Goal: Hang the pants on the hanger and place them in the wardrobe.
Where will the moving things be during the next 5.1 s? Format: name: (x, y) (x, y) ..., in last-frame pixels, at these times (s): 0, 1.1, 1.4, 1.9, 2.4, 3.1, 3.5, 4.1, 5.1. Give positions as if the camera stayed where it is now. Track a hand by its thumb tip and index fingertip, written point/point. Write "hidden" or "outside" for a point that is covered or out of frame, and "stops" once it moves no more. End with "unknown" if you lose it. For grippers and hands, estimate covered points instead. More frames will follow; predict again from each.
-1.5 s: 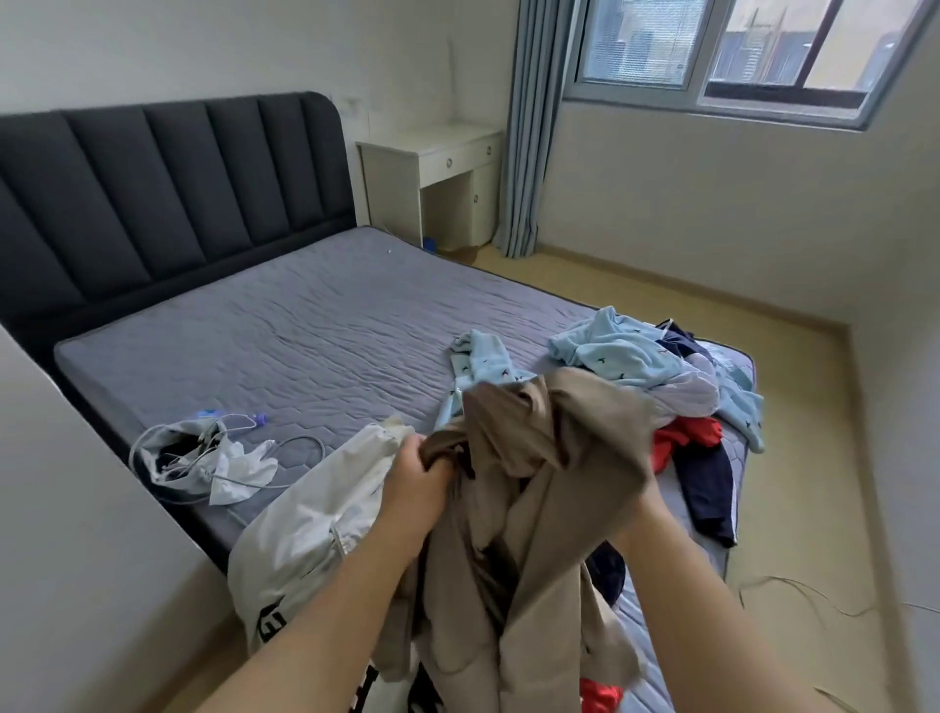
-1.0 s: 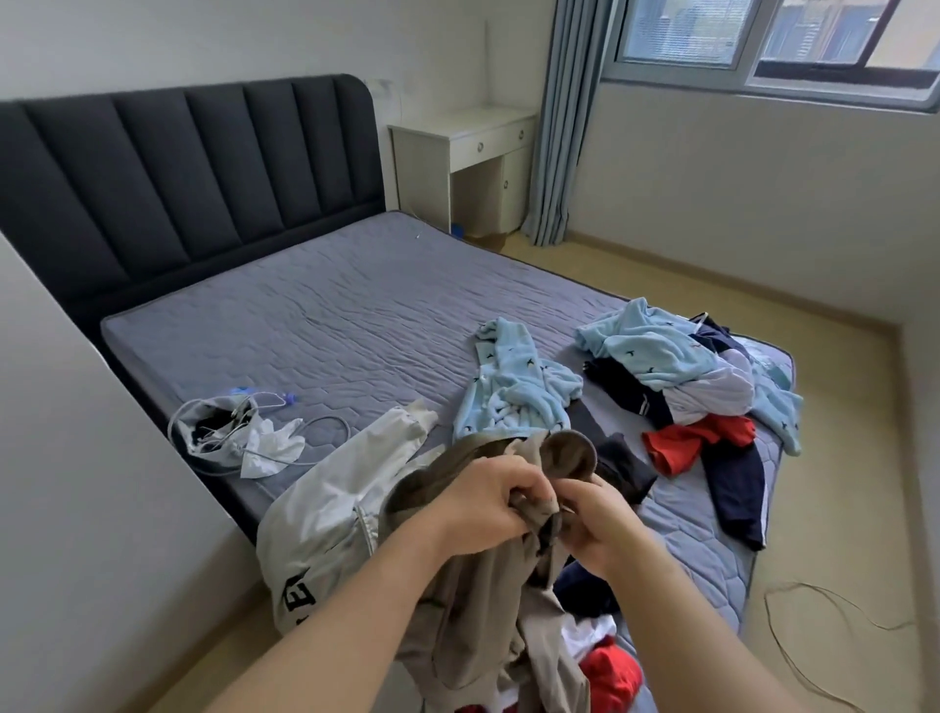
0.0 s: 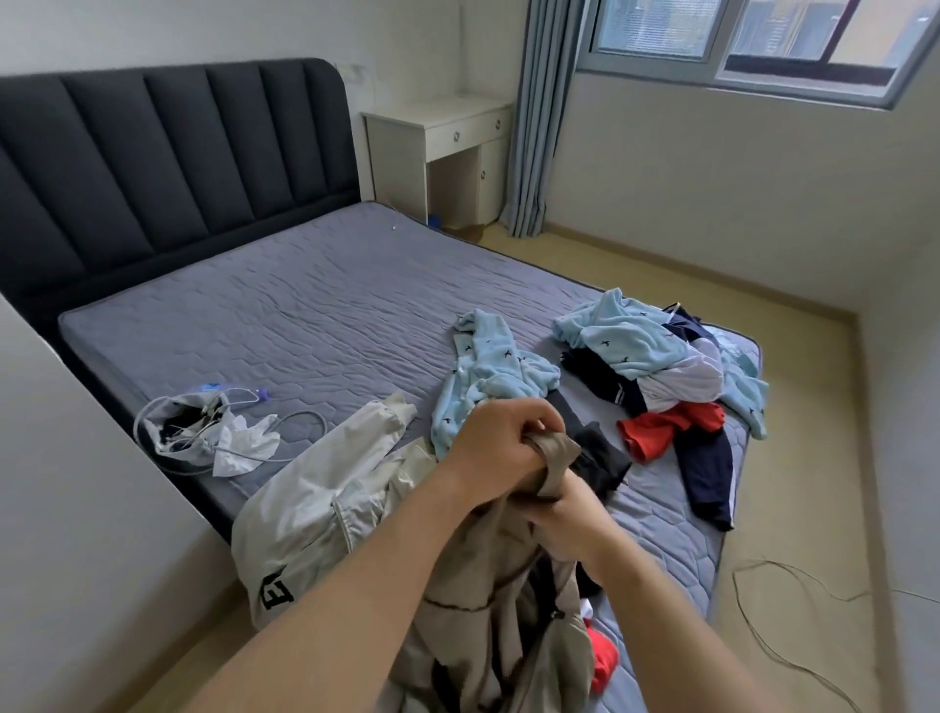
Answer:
brown zip-up garment: (492, 610) (514, 537) (514, 526) (504, 500) (499, 489) (434, 415) (449, 472) (365, 673) hidden
left hand: (549, 443)/(564, 438) (446, 401)/(468, 384) (448, 372)/(463, 376) (528, 356)/(501, 319) (485, 326)/(514, 326) (391, 283)/(381, 277) (409, 484)/(414, 456) (220, 538)/(241, 526) unknown
right hand: (503, 510)/(499, 473) (602, 402)/(593, 394) (563, 412)/(564, 397) (561, 370)/(553, 372) (542, 346)/(530, 341) (479, 217)/(479, 227) (467, 283)/(463, 295) (377, 550)/(355, 488) unknown

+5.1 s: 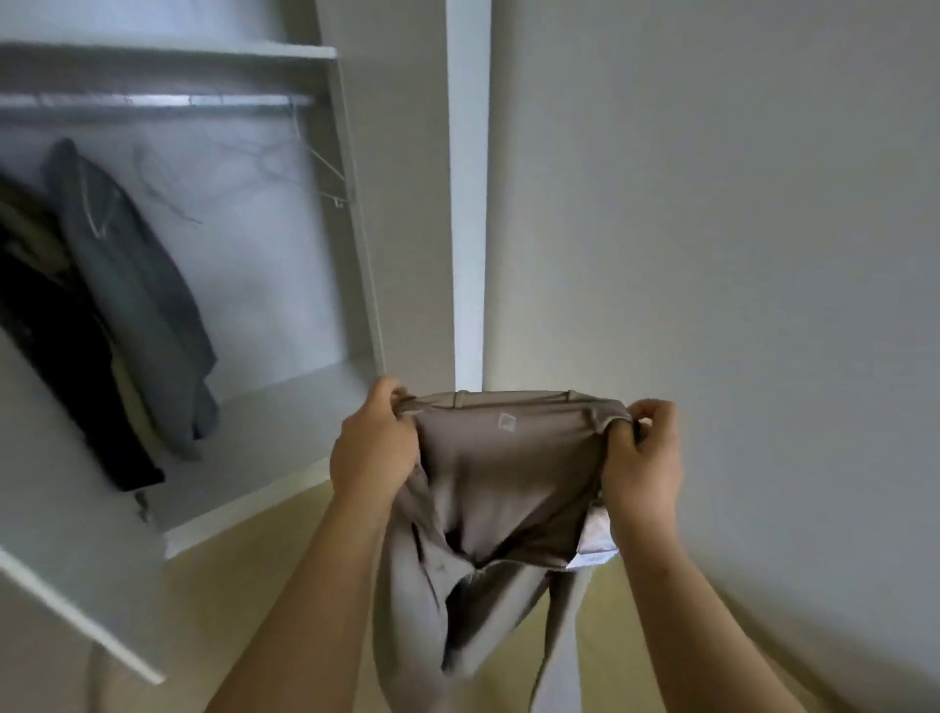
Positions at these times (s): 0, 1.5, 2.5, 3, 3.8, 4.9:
brown zip-up garment: (492, 515) (156, 300) (64, 232) (79, 244) (82, 282) (213, 284)
white wire hanger: (97, 198) (97, 198) (79, 177) (55, 172) (117, 212) (220, 253)
left hand: (393, 415)/(409, 381) (35, 245)/(37, 234) outside outside (2, 216)/(8, 203) (194, 230)/(202, 220)
right hand: (625, 420)/(620, 416) (164, 273)/(154, 273) (63, 198)/(62, 188) (67, 191)/(50, 176) (139, 242)/(129, 239) (230, 253)/(220, 244)

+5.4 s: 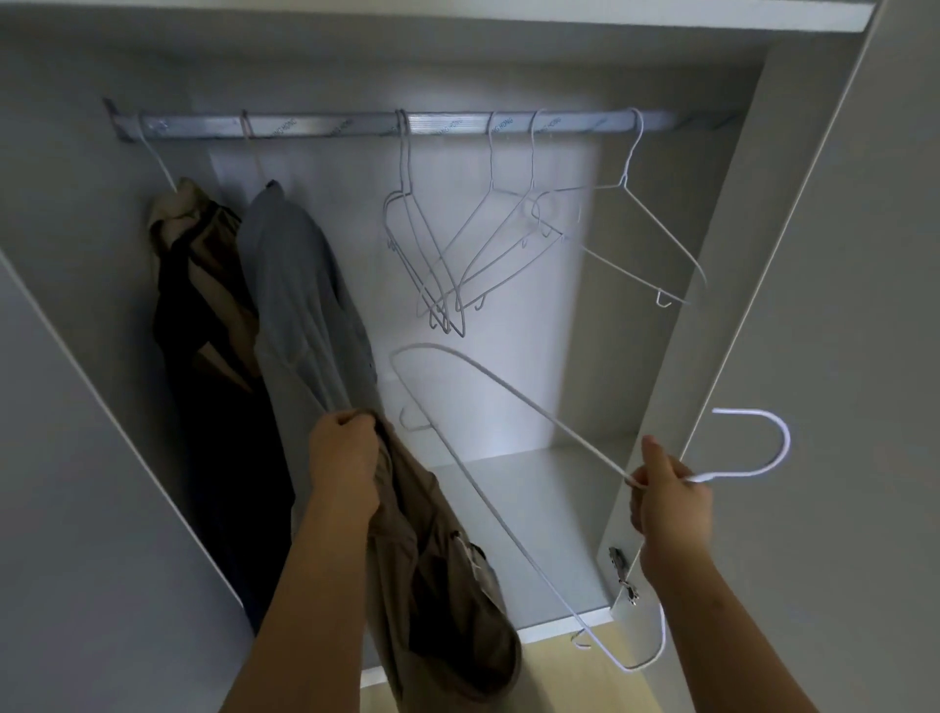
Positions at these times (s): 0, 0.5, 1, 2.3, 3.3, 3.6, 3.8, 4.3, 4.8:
brown zip-up garment: (433, 573) (395, 557) (442, 555) (421, 544) (376, 536) (375, 528) (383, 529) (370, 543) (369, 554)
white wire hanger: (566, 485) (509, 508) (498, 490) (477, 390) (387, 358) (376, 352) (396, 364) (389, 371) (363, 398)
left hand: (363, 416)/(372, 410) (381, 401)/(389, 397) (483, 441)/(488, 416) (427, 371)/(419, 368) (320, 347)/(306, 340) (314, 341)/(300, 335) (337, 348)/(321, 344) (329, 350)/(315, 345) (301, 385)/(286, 375)
right hand: (645, 440)/(640, 481) (570, 449)/(566, 492) (537, 413)/(524, 457) (537, 415)/(547, 425) (538, 459)/(531, 453) (530, 480)/(533, 477) (548, 472)/(534, 473) (530, 482)/(524, 478) (566, 455)/(548, 452)

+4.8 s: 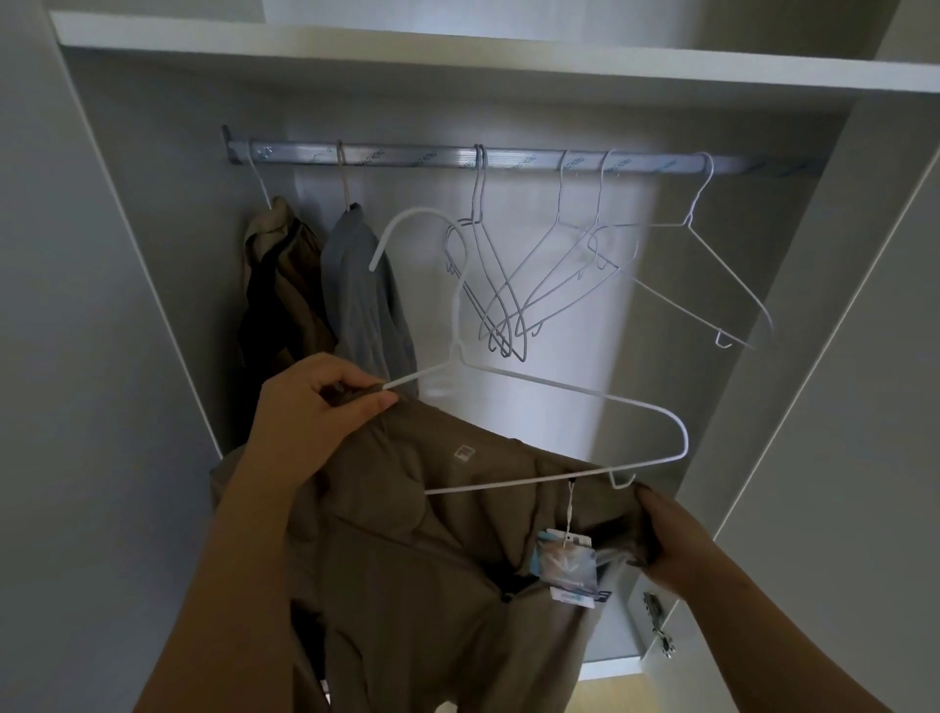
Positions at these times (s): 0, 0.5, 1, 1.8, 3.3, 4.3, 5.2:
brown zip-up garment: (433, 566) (443, 579) (465, 578) (483, 564) (462, 562) (572, 584) (458, 425)
white wire hanger: (470, 415) (462, 453) (522, 451) (542, 451) (500, 428) (637, 487) (433, 281)
left hand: (389, 396)/(381, 386) (394, 422)/(385, 416) (464, 426)/(452, 425) (459, 389)/(461, 369) (471, 398)/(461, 416) (499, 416)/(511, 423) (371, 276)/(360, 265)
right hand: (624, 490)/(606, 484) (633, 470)/(626, 474) (607, 413)/(595, 414) (585, 411)/(621, 464) (591, 407)/(580, 393) (643, 453)/(682, 504) (441, 320)/(438, 321)

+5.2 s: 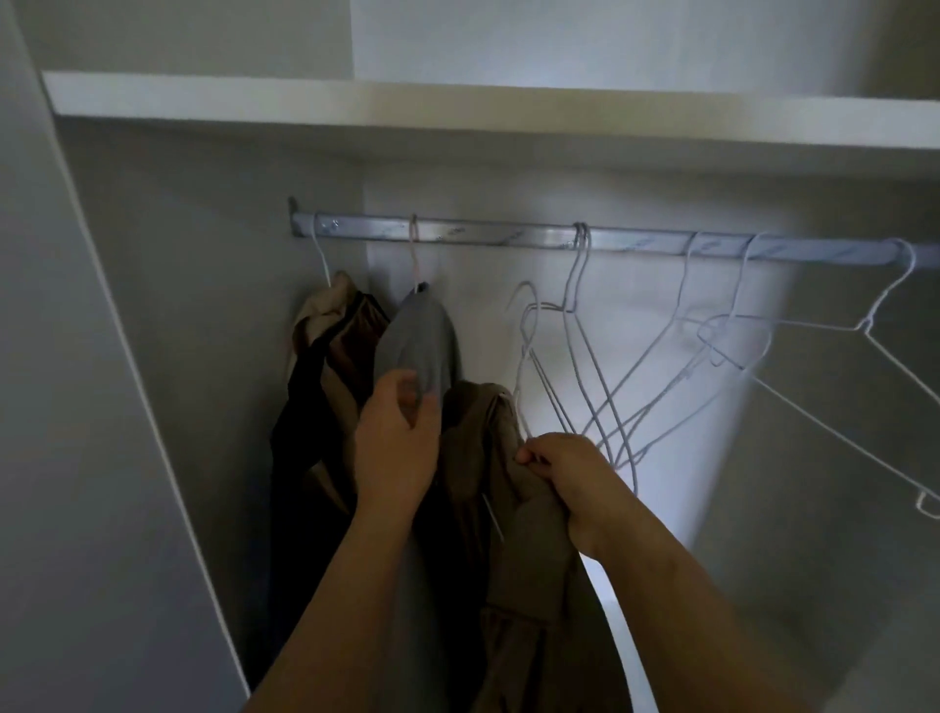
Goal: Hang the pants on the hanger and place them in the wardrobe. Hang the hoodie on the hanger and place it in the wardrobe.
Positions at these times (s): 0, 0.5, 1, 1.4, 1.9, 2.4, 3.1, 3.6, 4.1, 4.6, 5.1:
brown zip-up garment: (521, 566) (475, 464) (479, 495) (480, 536) (487, 518) (487, 518) hidden hidden hidden hidden hidden
white wire hanger: (517, 434) (452, 299) (458, 314) (470, 346) (494, 369) hidden hidden hidden hidden hidden hidden
left hand: (430, 390)/(418, 373) (400, 373)/(382, 328) (399, 390)/(391, 347) (421, 455)/(402, 422) outside outside unknown
right hand: (518, 459)/(515, 468) (454, 336)/(446, 333) (468, 335)/(464, 343) (483, 425)/(501, 399) outside outside unknown

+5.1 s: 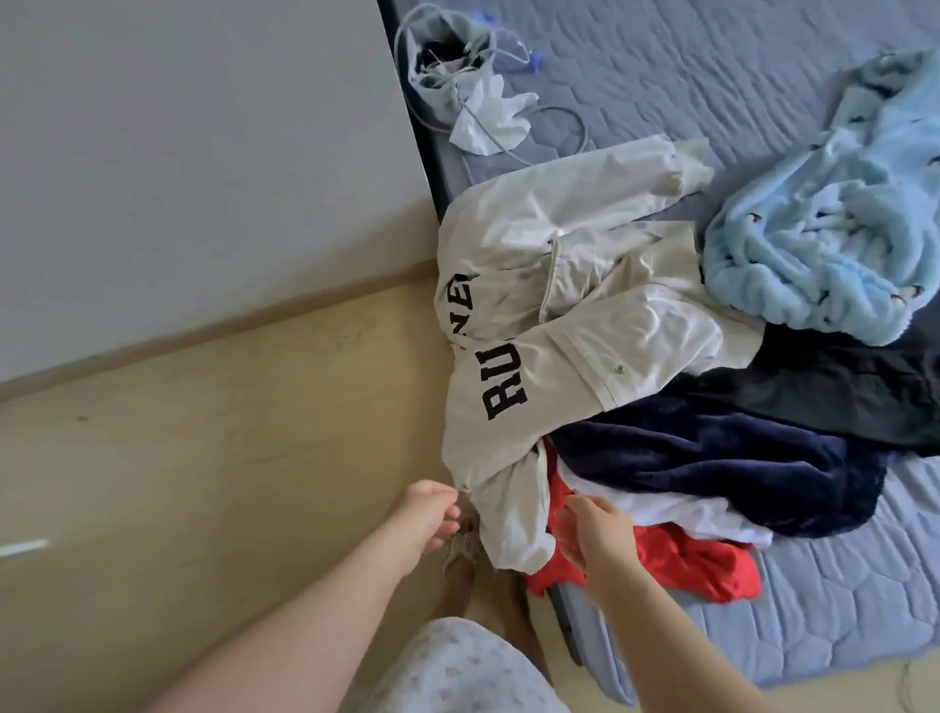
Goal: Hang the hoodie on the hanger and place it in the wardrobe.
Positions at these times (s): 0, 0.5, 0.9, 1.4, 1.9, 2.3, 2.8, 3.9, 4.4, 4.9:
white hoodie jacket with dark lettering: (566, 323) (566, 323) (579, 343) (530, 294) (536, 307) (545, 326) (545, 321) (496, 333) (498, 349) (523, 376)
left hand: (449, 492)/(460, 493) (475, 438)/(434, 459) (479, 447)/(477, 454) (471, 380)/(466, 376) (566, 414)/(576, 375) (469, 289)/(454, 355) (577, 171)/(580, 126) (343, 217)/(245, 188) (379, 192)/(390, 65) (451, 95)/(492, 82)
right hand: (569, 508)/(559, 506) (540, 469)/(534, 466) (542, 468)/(536, 464) (555, 410)/(543, 422) (599, 375)/(581, 346) (641, 395)/(630, 377) (716, 375)/(756, 361) (639, 315)/(695, 217) (646, 123)/(639, 112) (566, 212)/(571, 226)

